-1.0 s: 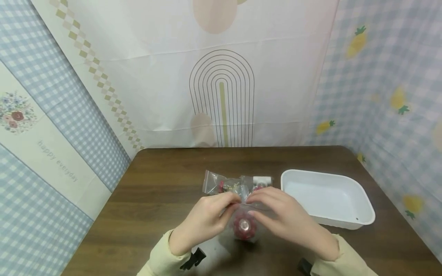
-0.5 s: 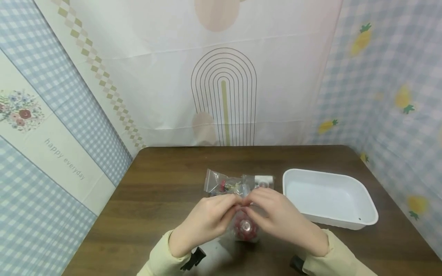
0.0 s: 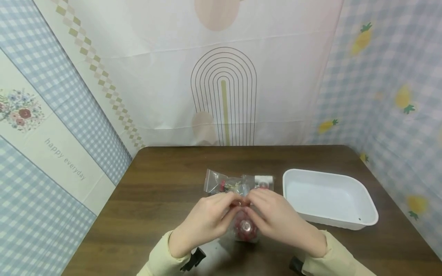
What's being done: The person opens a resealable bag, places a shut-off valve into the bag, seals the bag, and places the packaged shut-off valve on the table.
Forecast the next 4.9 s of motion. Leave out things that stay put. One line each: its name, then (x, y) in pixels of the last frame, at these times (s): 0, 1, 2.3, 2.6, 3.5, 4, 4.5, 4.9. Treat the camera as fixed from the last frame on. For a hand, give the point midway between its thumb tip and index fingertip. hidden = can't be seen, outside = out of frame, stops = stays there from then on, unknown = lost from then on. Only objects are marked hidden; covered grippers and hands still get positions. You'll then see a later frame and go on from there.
left hand: (244, 206) (236, 210) stops
right hand: (245, 206) (243, 211) (255, 211) (255, 211) (259, 209) (264, 208) (271, 209) (279, 208)

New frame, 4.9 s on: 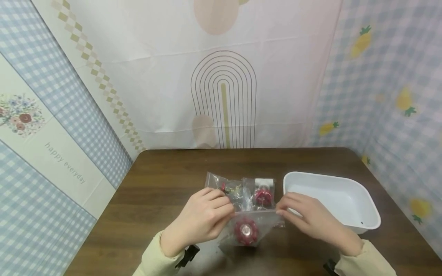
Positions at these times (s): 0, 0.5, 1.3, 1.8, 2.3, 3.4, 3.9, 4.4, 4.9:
clear resealable bag containing a red-handled shut-off valve: (247, 230) (246, 229) (246, 230) (240, 229) (207, 220) (189, 172) (183, 187) (181, 197) (182, 204)
left hand: (234, 212) (234, 213) (231, 213) (221, 211) (186, 201) (170, 155) (159, 181) (157, 213) (160, 228)
right hand: (279, 212) (285, 213) (285, 215) (275, 213) (237, 199) (208, 159) (200, 182) (198, 209) (201, 225)

